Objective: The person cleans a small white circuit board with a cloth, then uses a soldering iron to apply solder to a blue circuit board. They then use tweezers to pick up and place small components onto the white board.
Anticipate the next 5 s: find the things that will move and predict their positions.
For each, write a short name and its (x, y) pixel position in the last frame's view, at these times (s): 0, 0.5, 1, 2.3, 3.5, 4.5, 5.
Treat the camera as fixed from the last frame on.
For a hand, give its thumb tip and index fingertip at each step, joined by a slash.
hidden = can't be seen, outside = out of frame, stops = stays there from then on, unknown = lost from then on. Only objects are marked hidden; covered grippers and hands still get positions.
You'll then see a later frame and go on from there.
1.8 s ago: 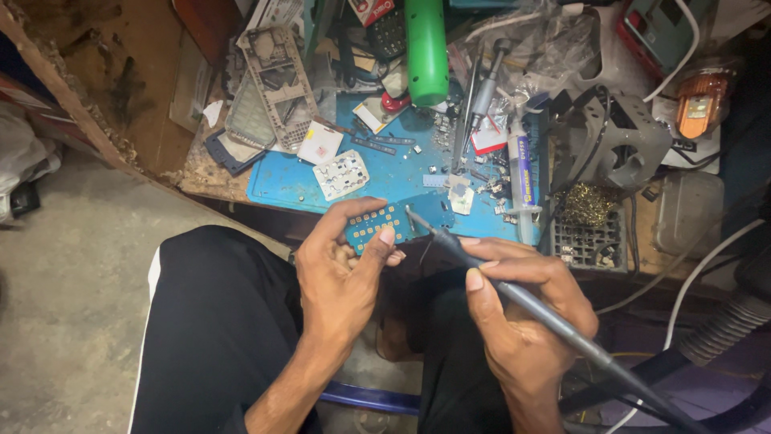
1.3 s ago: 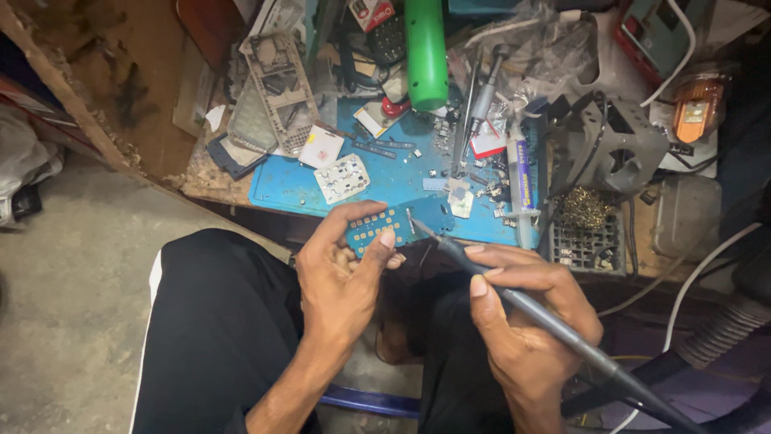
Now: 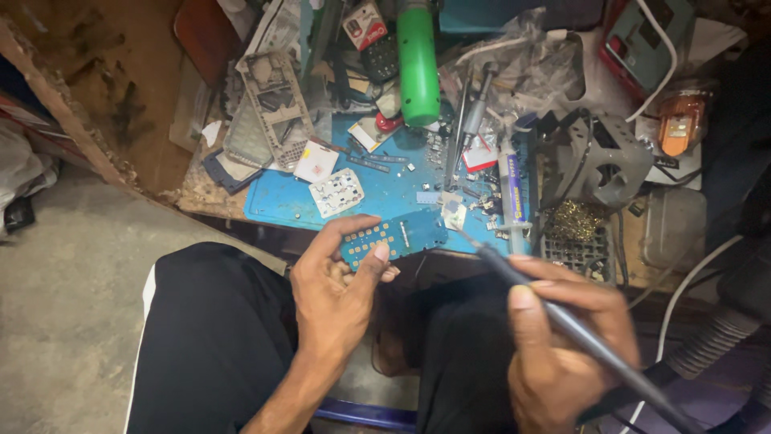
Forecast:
blue circuit board: (393, 237) (392, 238) (394, 238) (396, 239) (404, 259) (388, 249) (387, 249)
soldering iron: (576, 329) (659, 312) (682, 304) (633, 263) stops
small beige cloth with black patch: (389, 102) (389, 102) (389, 102) (389, 102) (389, 102) (399, 108) (404, 111)
left hand: (385, 247)/(378, 221) (386, 247)/(377, 221) (387, 248)/(378, 222) (388, 251)/(381, 223) (401, 280)/(395, 235) (392, 267)/(383, 227) (391, 267)/(380, 230)
right hand: (518, 291)/(543, 285) (656, 327)/(671, 323) (641, 253)/(662, 260) (585, 282)/(634, 282) (447, 283)/(472, 233) (389, 114)/(384, 102) (419, 89)/(427, 87)

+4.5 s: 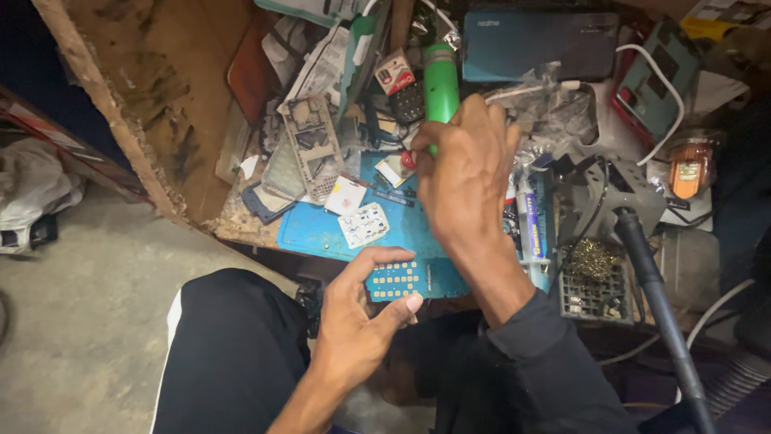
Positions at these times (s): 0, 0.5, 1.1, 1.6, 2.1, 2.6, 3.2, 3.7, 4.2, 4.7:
small beige cloth with black patch: (429, 149) (435, 153) (461, 250) (442, 254) (434, 263) (468, 255) (439, 263) (431, 275) (444, 267) (456, 264)
left hand: (420, 298)/(412, 259) (420, 298)/(409, 261) (418, 296)/(404, 247) (422, 294)/(402, 245) (417, 293)/(405, 243) (417, 292)/(401, 240) (415, 293)/(407, 256) stops
right hand: (422, 155)/(419, 146) (456, 138)/(462, 137) (467, 274)/(477, 242) (459, 275)/(458, 254) (440, 286)/(432, 259) (471, 284)/(462, 261) (439, 300)/(432, 262) (432, 308)/(425, 269) (448, 299)/(442, 267) (461, 289)/(463, 271)

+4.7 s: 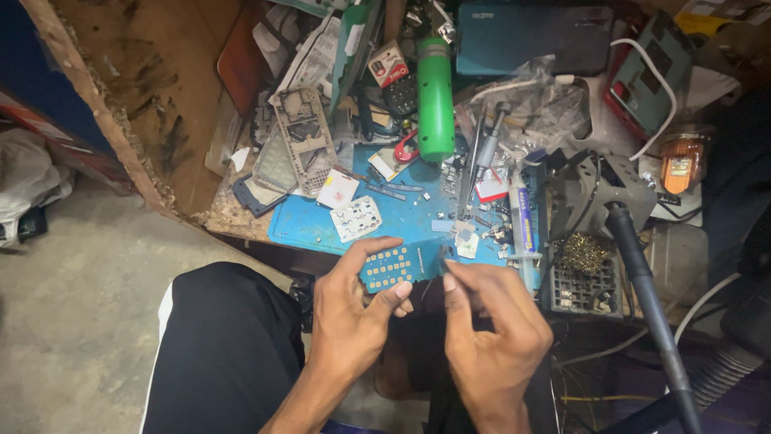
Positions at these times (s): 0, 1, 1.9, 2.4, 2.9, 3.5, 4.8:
small beige cloth with black patch: (448, 256) (431, 262) (438, 251) (414, 251) (420, 250) (462, 228) (431, 250)
right hand: (452, 281)/(454, 262) (444, 299)/(429, 274) (438, 284)/(430, 257) (427, 288)/(419, 261) (434, 282)/(433, 252) (465, 262)/(471, 232) (441, 281)/(438, 255)

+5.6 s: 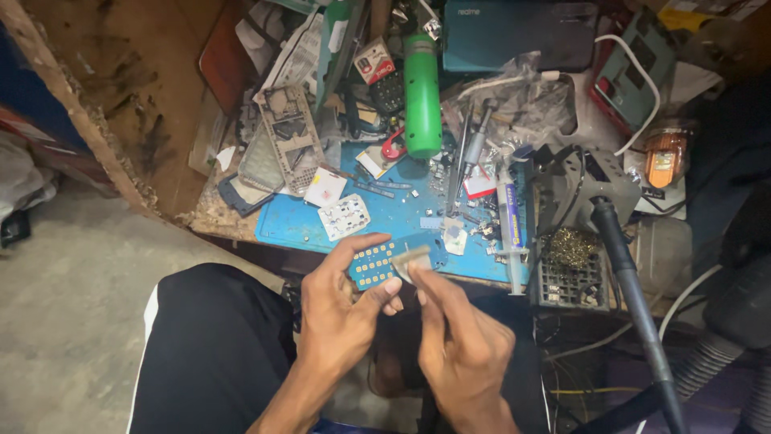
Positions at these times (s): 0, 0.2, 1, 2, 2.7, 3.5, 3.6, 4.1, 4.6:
small beige cloth with black patch: (412, 263) (409, 250) (407, 233) (414, 255) (423, 256) (419, 254) (419, 254) (419, 248) (419, 256)
right hand: (428, 292)/(422, 266) (428, 287)/(423, 258) (426, 263)/(430, 236) (421, 289)/(411, 261) (426, 287)/(416, 263) (419, 287)/(409, 256) (418, 286)/(409, 254) (414, 278)/(410, 247) (411, 287)/(406, 252)

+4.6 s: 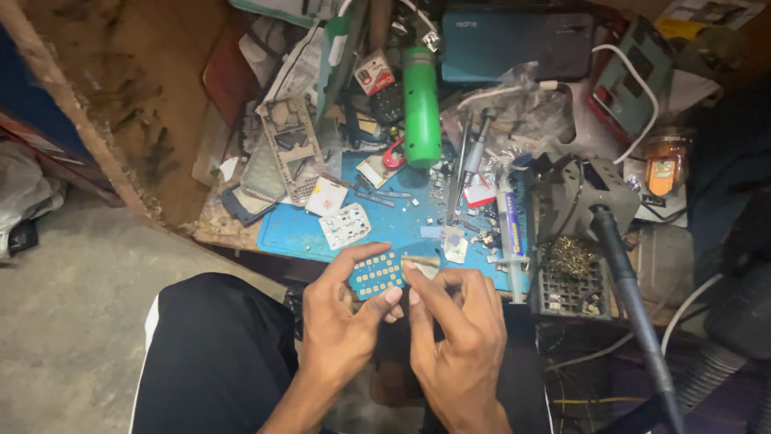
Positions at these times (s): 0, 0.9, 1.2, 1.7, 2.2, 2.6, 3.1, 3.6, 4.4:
small beige cloth with black patch: (420, 266) (431, 250) (437, 270) (443, 266) (414, 265) (413, 266) (415, 268) (429, 259) (423, 262)
right hand: (413, 297)/(408, 262) (435, 276)/(433, 253) (465, 277)/(456, 264) (449, 282)/(460, 256) (422, 297)/(418, 274) (421, 297)/(418, 274) (421, 296)/(417, 272) (439, 288)/(435, 266) (423, 292)/(420, 264)

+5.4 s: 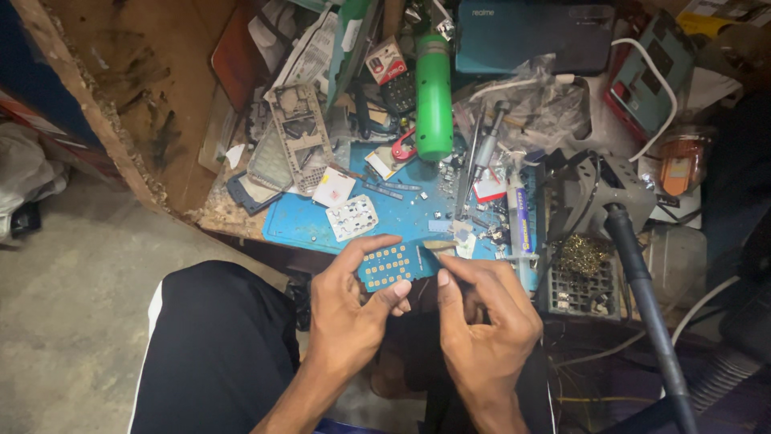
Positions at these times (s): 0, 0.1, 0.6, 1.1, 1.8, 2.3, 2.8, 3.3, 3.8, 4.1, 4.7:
blue circuit board: (408, 260) (409, 260) (408, 261) (407, 261) (406, 258) (405, 257) (407, 257) (407, 257) (389, 248) stops
small beige cloth with black patch: (440, 248) (439, 248) (434, 255) (422, 256) (435, 246) (423, 263) (428, 244) (438, 234) (460, 206) (451, 167) (447, 164)
left hand: (409, 282)/(399, 244) (409, 282)/(399, 244) (407, 284)/(398, 243) (405, 284)/(397, 243) (405, 282)/(396, 242) (406, 280)/(397, 239) (405, 280)/(396, 240) (407, 281)/(398, 241) (389, 268)/(377, 228) stops
right hand: (444, 276)/(447, 255) (445, 276)/(446, 254) (434, 283)/(430, 261) (423, 283)/(420, 261) (434, 274)/(428, 250) (429, 289)/(424, 265) (429, 274)/(423, 250) (438, 264)/(434, 239) (471, 227)/(471, 212) (468, 184)/(461, 159) (461, 185)/(459, 154)

